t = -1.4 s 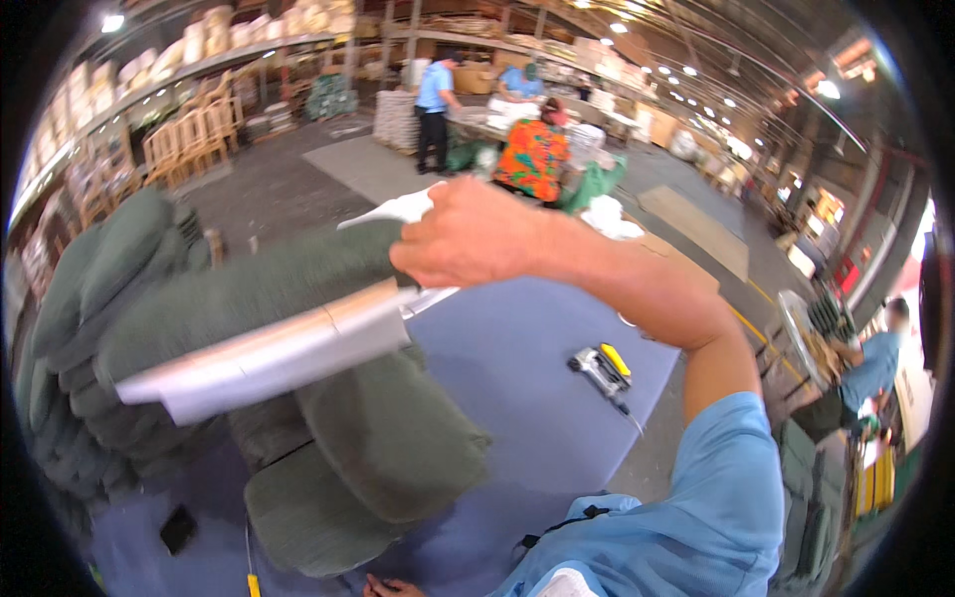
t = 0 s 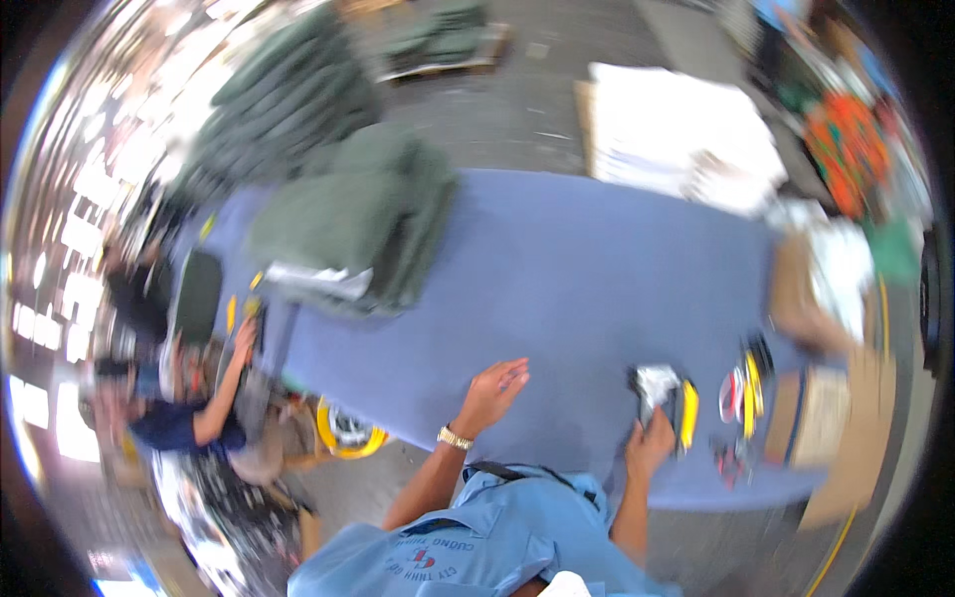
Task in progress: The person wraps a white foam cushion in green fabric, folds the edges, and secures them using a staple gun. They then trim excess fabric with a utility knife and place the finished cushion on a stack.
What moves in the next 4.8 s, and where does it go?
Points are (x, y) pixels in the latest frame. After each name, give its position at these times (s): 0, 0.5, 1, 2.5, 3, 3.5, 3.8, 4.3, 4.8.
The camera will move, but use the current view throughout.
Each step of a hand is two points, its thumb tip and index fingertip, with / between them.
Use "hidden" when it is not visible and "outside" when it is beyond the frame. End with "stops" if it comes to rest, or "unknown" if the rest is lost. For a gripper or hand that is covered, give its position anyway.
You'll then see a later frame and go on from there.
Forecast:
green fabric-covered foam cushion: (331, 231) (315, 230) (144, 276) (402, 419) (429, 372) (506, 305) (506, 305) (502, 285) (510, 276)
silver pneumatic staple gun: (655, 394) (669, 385) (677, 380) (661, 410) stops
left hand: (522, 377)/(520, 360) (346, 263)/(332, 223) (47, 327)/(36, 313) (321, 427)/(315, 413) (416, 372)/(369, 313) (491, 363)/(444, 313) (510, 340)/(464, 292) (496, 306)/(449, 264) (519, 297)/(443, 240)
right hand: (637, 425)/(658, 408) (653, 415)/(675, 395) (665, 403)/(686, 384) (504, 337)/(497, 352) (477, 278)/(463, 295) (530, 219)/(501, 241) (491, 231)/(481, 249) (483, 179)/(476, 208) (475, 210)/(462, 222)

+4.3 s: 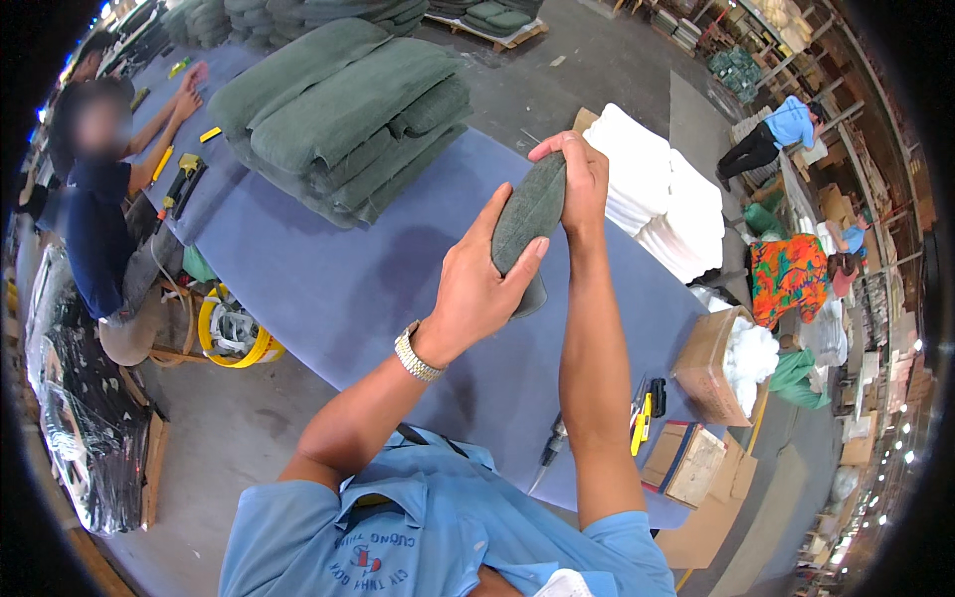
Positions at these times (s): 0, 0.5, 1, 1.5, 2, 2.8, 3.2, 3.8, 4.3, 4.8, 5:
green fabric-covered foam cushion: (527, 231) (542, 228) (525, 265) (511, 331) (431, 386) (437, 384) (435, 379) (457, 341) (451, 312) (452, 302) (447, 300)
left hand: (536, 244)/(504, 188) (559, 246)/(517, 164) (497, 295)/(500, 245) (505, 315)/(524, 284) (462, 300)/(456, 305) (487, 288)/(484, 281) (476, 289)/(479, 283) (475, 212)/(486, 222) (463, 225)/(472, 230) (466, 230)/(476, 236) (463, 200)/(481, 215)
right hand: (565, 138)/(537, 157) (560, 157)/(529, 160) (598, 186)/(562, 191) (657, 222)/(600, 227) (496, 299)/(509, 276) (502, 305)/(505, 292) (499, 295)/(502, 290) (498, 215)/(496, 216) (493, 226)/(487, 233) (497, 233)/(490, 242) (493, 235)/(488, 244)

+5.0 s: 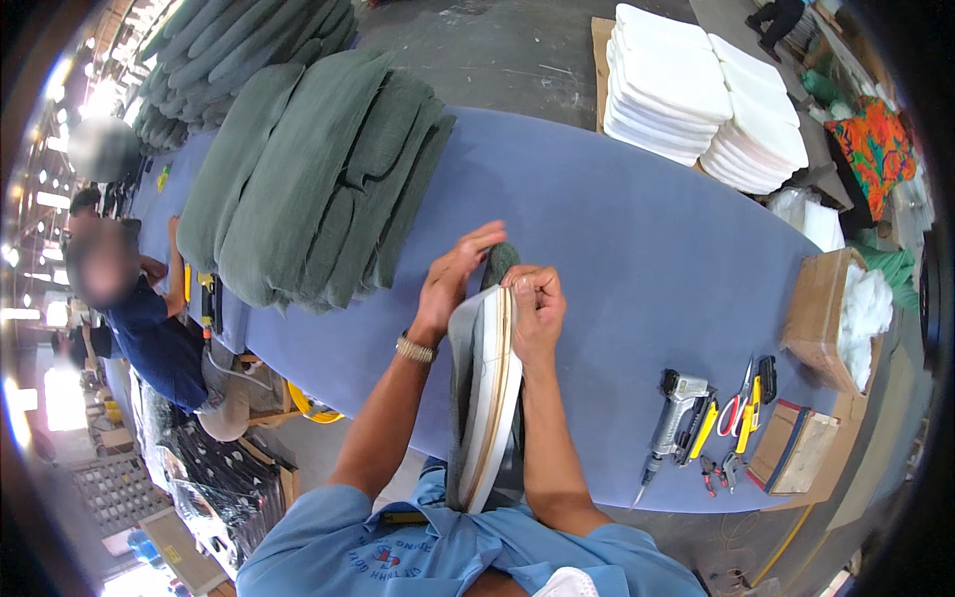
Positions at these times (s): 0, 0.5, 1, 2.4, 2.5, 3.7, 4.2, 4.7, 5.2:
green fabric-covered foam cushion: (486, 381) (494, 381) (528, 357) (517, 371) (518, 370) (518, 380) (520, 377) (548, 354) (539, 444)
silver pneumatic staple gun: (679, 413) (679, 413) (679, 413) (604, 303) (605, 301) (581, 277) (573, 296) (596, 422) (600, 425)
left hand: (470, 242)/(504, 245) (506, 234)/(526, 241) (525, 257)/(531, 226) (548, 293)/(550, 233) (548, 294)/(551, 233) (559, 223)/(564, 255) (554, 204)/(565, 238) (613, 404)/(562, 399) (528, 509)/(521, 500)
right hand: (522, 279)/(522, 288) (518, 274)/(519, 286) (590, 330)/(598, 320) (602, 331)/(587, 263) (604, 331)/(583, 260) (591, 309)/(556, 245) (603, 327)/(580, 257) (609, 392)/(625, 368) (524, 321)/(495, 299)

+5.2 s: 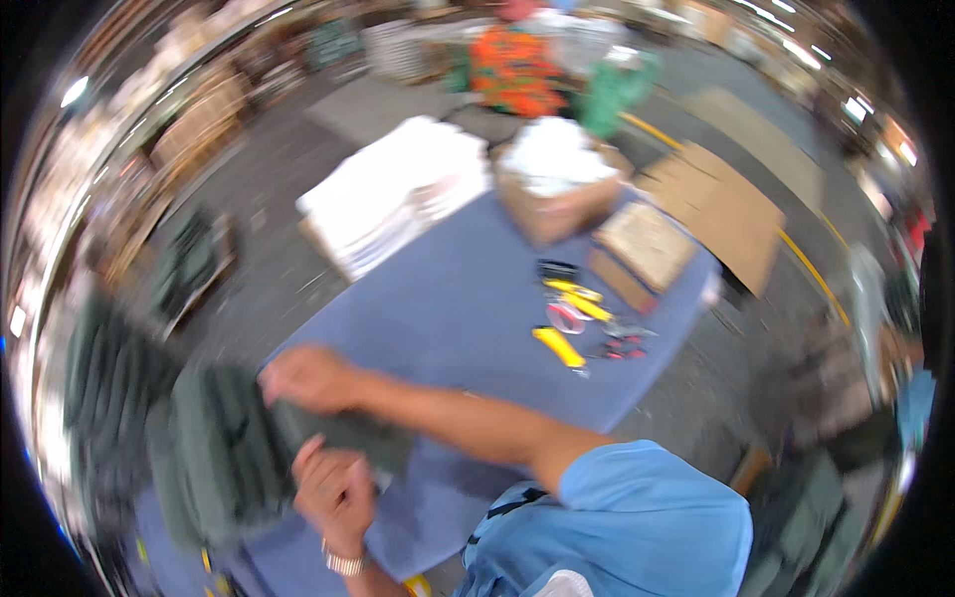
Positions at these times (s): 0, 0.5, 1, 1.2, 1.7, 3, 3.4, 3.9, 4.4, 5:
green fabric-covered foam cushion: (340, 433) (349, 459) (365, 492) (364, 501) (366, 498) (372, 468) (331, 451) (320, 491) (304, 527) (318, 532)
silver pneumatic staple gun: (489, 427) (492, 424) (492, 424) (492, 424) (492, 424) (502, 384) (510, 382) (500, 387) stops
left hand: (360, 463)/(361, 466) (328, 464)/(262, 431) (343, 553)/(306, 534) (367, 560)/(333, 535) (359, 513)/(322, 482) (347, 399)/(330, 407) (304, 444)/(289, 413) (300, 502)/(281, 458) (224, 492)/(250, 482) (214, 445)/(274, 457)
right hand: (274, 387)/(279, 397) (291, 391)/(302, 411) (321, 438)/(327, 451) (322, 471)/(324, 472) (476, 450)/(477, 428) (499, 411)/(506, 390) (511, 410)/(517, 387) (338, 470)/(329, 419) (313, 513)/(300, 484) (301, 493)/(331, 492)

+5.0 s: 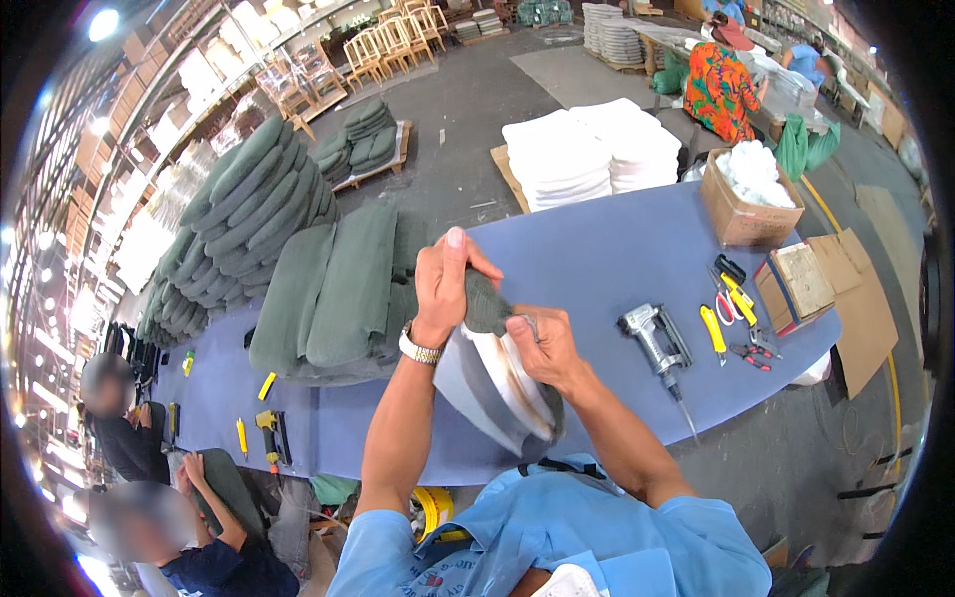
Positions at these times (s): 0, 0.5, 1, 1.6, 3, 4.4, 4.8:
green fabric-covered foam cushion: (497, 366) (583, 351) (581, 352) (575, 328) (594, 337) (598, 326) (607, 314)
left hand: (456, 232)/(495, 277) (565, 216)/(579, 245) (567, 224)/(581, 229) (558, 368)/(549, 370) (583, 265)/(581, 243) (591, 258)/(585, 250) (596, 250)/(595, 252)
right hand: (507, 318)/(523, 337) (594, 265)/(598, 296) (603, 265)/(597, 295) (607, 235)/(603, 263) (593, 251)/(587, 275) (597, 248)/(600, 270) (602, 246)/(611, 265)

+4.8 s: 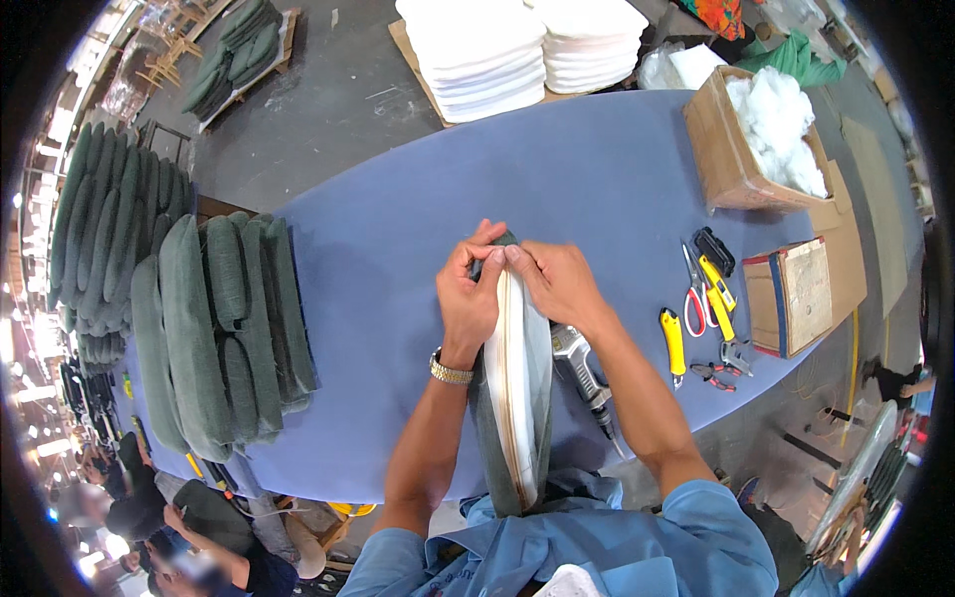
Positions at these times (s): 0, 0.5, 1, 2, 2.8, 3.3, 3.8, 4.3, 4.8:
green fabric-covered foam cushion: (510, 376) (514, 376) (502, 386) (495, 381) (491, 368) (490, 361) (493, 350) (497, 353) (524, 373)
silver pneumatic staple gun: (579, 363) (579, 363) (579, 363) (579, 363) (622, 319) (579, 303) (579, 298) (574, 287) (559, 278)
left hand: (499, 251)/(498, 251) (497, 270)/(495, 278) (470, 275)/(471, 285) (502, 267)/(504, 233) (505, 282)/(498, 234) (503, 288)/(498, 237) (508, 295)/(502, 233) (506, 291)/(504, 231) (514, 214)/(531, 251)
right hand: (509, 251)/(526, 273) (496, 300)/(520, 308) (482, 310)/(506, 318) (497, 322)/(516, 333) (602, 341)/(609, 285) (561, 326)/(535, 259) (562, 321)/(527, 254) (567, 321)/(524, 250) (549, 305)/(508, 246)

